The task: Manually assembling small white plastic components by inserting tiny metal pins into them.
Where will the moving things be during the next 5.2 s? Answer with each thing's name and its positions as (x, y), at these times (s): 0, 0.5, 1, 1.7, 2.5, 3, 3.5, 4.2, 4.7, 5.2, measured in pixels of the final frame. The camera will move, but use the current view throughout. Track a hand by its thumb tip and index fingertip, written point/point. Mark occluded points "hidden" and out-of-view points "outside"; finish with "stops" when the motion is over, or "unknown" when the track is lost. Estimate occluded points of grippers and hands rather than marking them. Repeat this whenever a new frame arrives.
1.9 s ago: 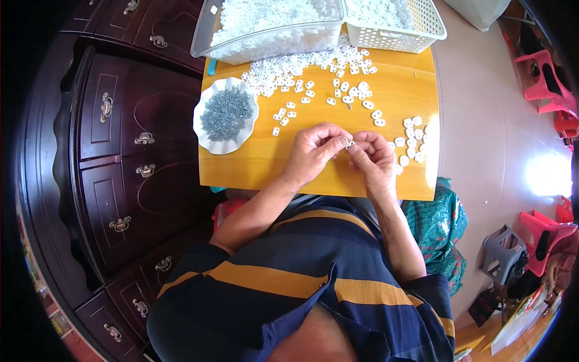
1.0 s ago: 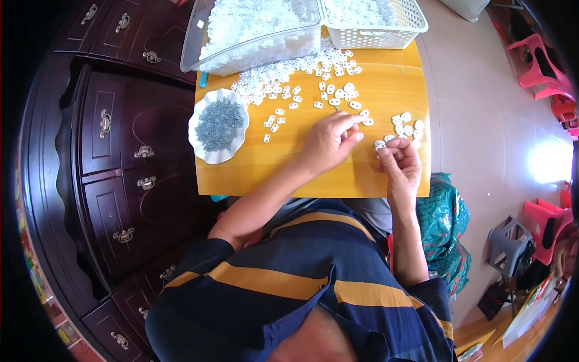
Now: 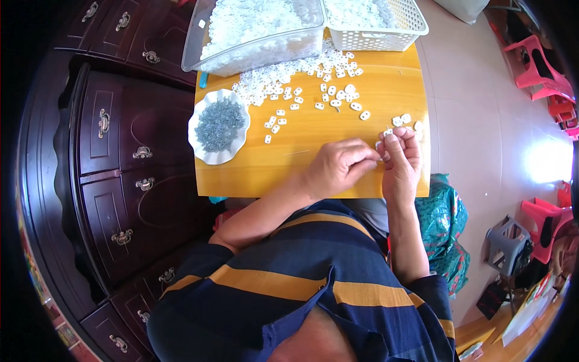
white plastic two-hole base piece: (388, 133) (370, 129) (359, 138) (350, 147) (346, 148) (347, 149) (343, 151) (347, 151) (341, 155) (338, 156)
white plastic oval cover piece: hidden hidden (339, 139) (340, 139) (345, 144) (347, 143) (343, 146) (347, 148) (341, 153) (339, 152)
left hand: (373, 162)/(374, 156) (368, 173)/(371, 165) (338, 138)/(341, 128) (337, 137)/(339, 134) (343, 142)/(345, 141) (350, 154)/(353, 132) (346, 157)/(350, 141) (347, 154)/(350, 143) (349, 161)/(357, 139) (347, 162)/(350, 144)
right hand: (389, 136)/(393, 131) (372, 132)/(376, 127) (361, 141)/(366, 134) (349, 150)/(355, 143) (346, 150)/(346, 144) (352, 144)/(345, 145) (356, 143)/(343, 147) (355, 148)/(344, 151) (348, 150)/(344, 151) (348, 151)/(353, 149)

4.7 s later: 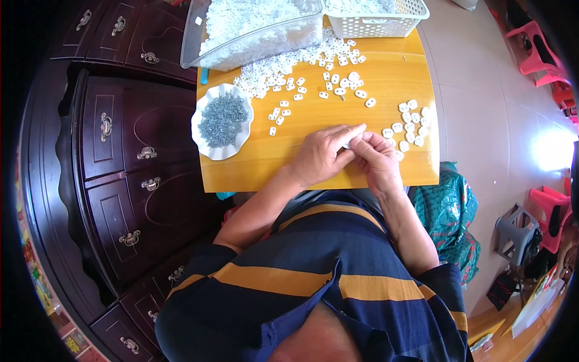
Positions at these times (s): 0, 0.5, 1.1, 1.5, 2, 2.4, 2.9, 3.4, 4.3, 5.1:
white plastic two-hole base piece: (348, 145) (346, 145) (345, 146) (344, 148) (345, 148) (346, 146) (369, 136) hidden hidden hidden
white plastic oval cover piece: (348, 142) (346, 141) (345, 142) (344, 145) (345, 143) (346, 144) (369, 134) hidden hidden hidden
left hand: (357, 151)/(364, 127) (355, 151)/(357, 133) (351, 152)/(352, 138) (352, 154)/(351, 141) (351, 153)/(354, 139) (351, 151)/(353, 139) (345, 141)/(346, 116) (344, 119)/(344, 99) (346, 106)/(340, 106) (353, 149)/(347, 145)
right hand: (355, 139)/(352, 140) (355, 140)/(361, 138) (354, 142)/(359, 140) (353, 143)/(359, 142) (354, 142)/(359, 141) (353, 143)/(360, 142) (377, 130)/(374, 126) (397, 121)/(396, 118) (364, 137)/(364, 133) (358, 135)/(352, 144)

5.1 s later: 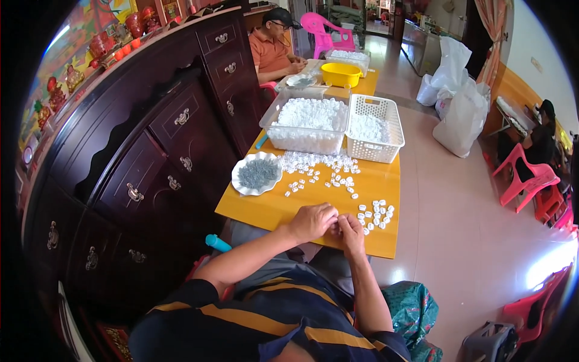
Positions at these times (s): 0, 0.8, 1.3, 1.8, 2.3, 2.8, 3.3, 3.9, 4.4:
left hand: (335, 220)/(332, 216) (330, 216)/(330, 213) (330, 220)/(329, 219) (330, 221)/(328, 221) (324, 211)/(323, 215) (323, 221)/(322, 219) (323, 222)/(322, 220) (324, 221)/(323, 219) (323, 213)/(323, 213)
right hand: (341, 215)/(335, 221) (335, 216)/(332, 222) (335, 221)/(334, 227) (336, 226)/(337, 229) (334, 217)/(336, 217) (350, 200)/(352, 199) (361, 185)/(364, 186) (357, 188)/(363, 189) (342, 207)/(344, 206)

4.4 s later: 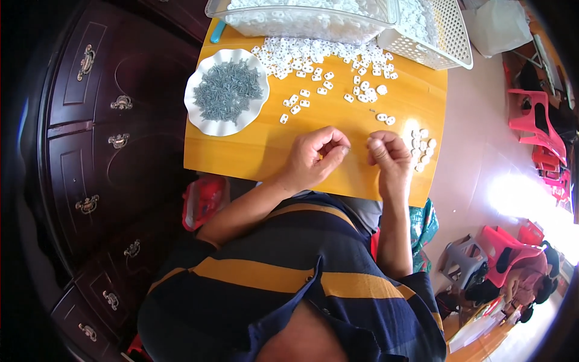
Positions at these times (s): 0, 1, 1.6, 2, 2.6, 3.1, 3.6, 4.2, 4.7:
white plastic two-hole base piece: (371, 139) (352, 148) (349, 148) (349, 147) (348, 147) (360, 144) (360, 145) (371, 129) (366, 137)
white plastic oval cover piece: (363, 98) (363, 98) (363, 98) (363, 98) (363, 98) (363, 98) (364, 98) (356, 123) (347, 149)
left hand: (343, 149)/(343, 149) (341, 147)/(342, 147) (340, 145)/(341, 146) (340, 145)/(341, 145) (341, 145)/(341, 145) (345, 109)/(345, 103) (361, 102)/(361, 99) (360, 178)/(363, 173) (346, 153)/(350, 145)
right hand: (372, 140)/(373, 137) (353, 150)/(353, 144) (350, 150)/(349, 146) (350, 150)/(350, 146) (346, 150)/(347, 147) (360, 147)/(360, 142) (360, 148)/(362, 142) (374, 132)/(373, 129) (369, 140)/(369, 136)

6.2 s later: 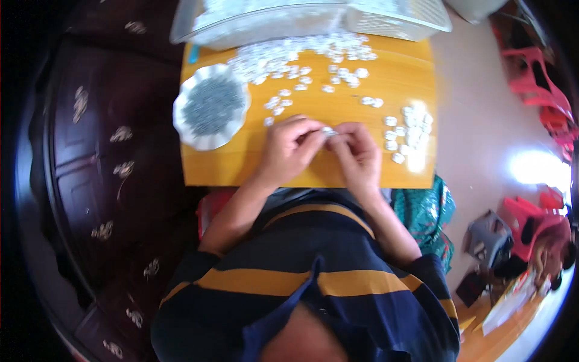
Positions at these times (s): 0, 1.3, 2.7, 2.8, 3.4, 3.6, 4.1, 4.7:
white plastic two-hole base piece: (331, 134) (327, 135) (324, 138) (324, 138) (322, 137) (322, 136) (324, 138) (384, 125)
white plastic oval cover piece: (327, 130) (327, 130) (323, 134) (323, 134) (321, 133) (322, 133) (323, 135) (383, 121)
left hand: (321, 132)/(322, 131) (331, 142)/(332, 117) (325, 141)/(330, 123) (325, 141)/(330, 123) (324, 143)/(330, 123) (324, 141)/(329, 123) (326, 143)/(330, 128) (363, 161)/(385, 141)
right hand: (331, 137)/(333, 132) (335, 126)/(325, 130) (335, 130)/(323, 133) (335, 129)/(323, 133) (332, 132)/(320, 136) (330, 132)/(320, 137) (332, 136)/(322, 141) (391, 123)/(383, 124)

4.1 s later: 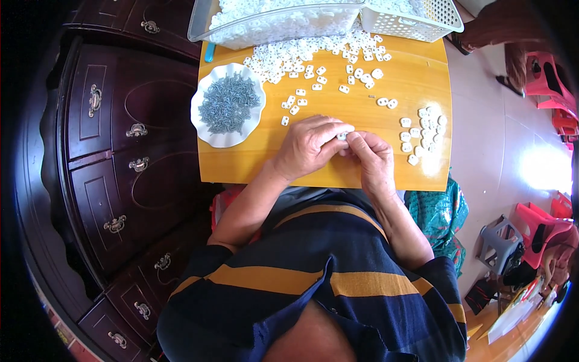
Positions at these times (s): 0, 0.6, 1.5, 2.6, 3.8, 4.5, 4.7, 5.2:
white plastic two-hole base piece: (343, 137) (402, 125) (428, 133) hidden hidden hidden hidden hidden
white plastic oval cover piece: (343, 134) (402, 122) (427, 131) hidden hidden hidden hidden hidden
left hand: (345, 141)/(350, 127) (382, 160)/(405, 141) (352, 114)/(355, 103) (380, 123)/(374, 119) (352, 125)/(349, 127) (350, 116)/(345, 119) (350, 116)/(346, 117) (346, 121)/(342, 126)
right hand: (351, 135)/(341, 139) (410, 124)/(402, 125) (428, 130)/(428, 131) (386, 116)/(377, 127) (357, 128)/(357, 130) (357, 120)/(355, 120) (358, 117)/(354, 120) (378, 90)/(380, 95)

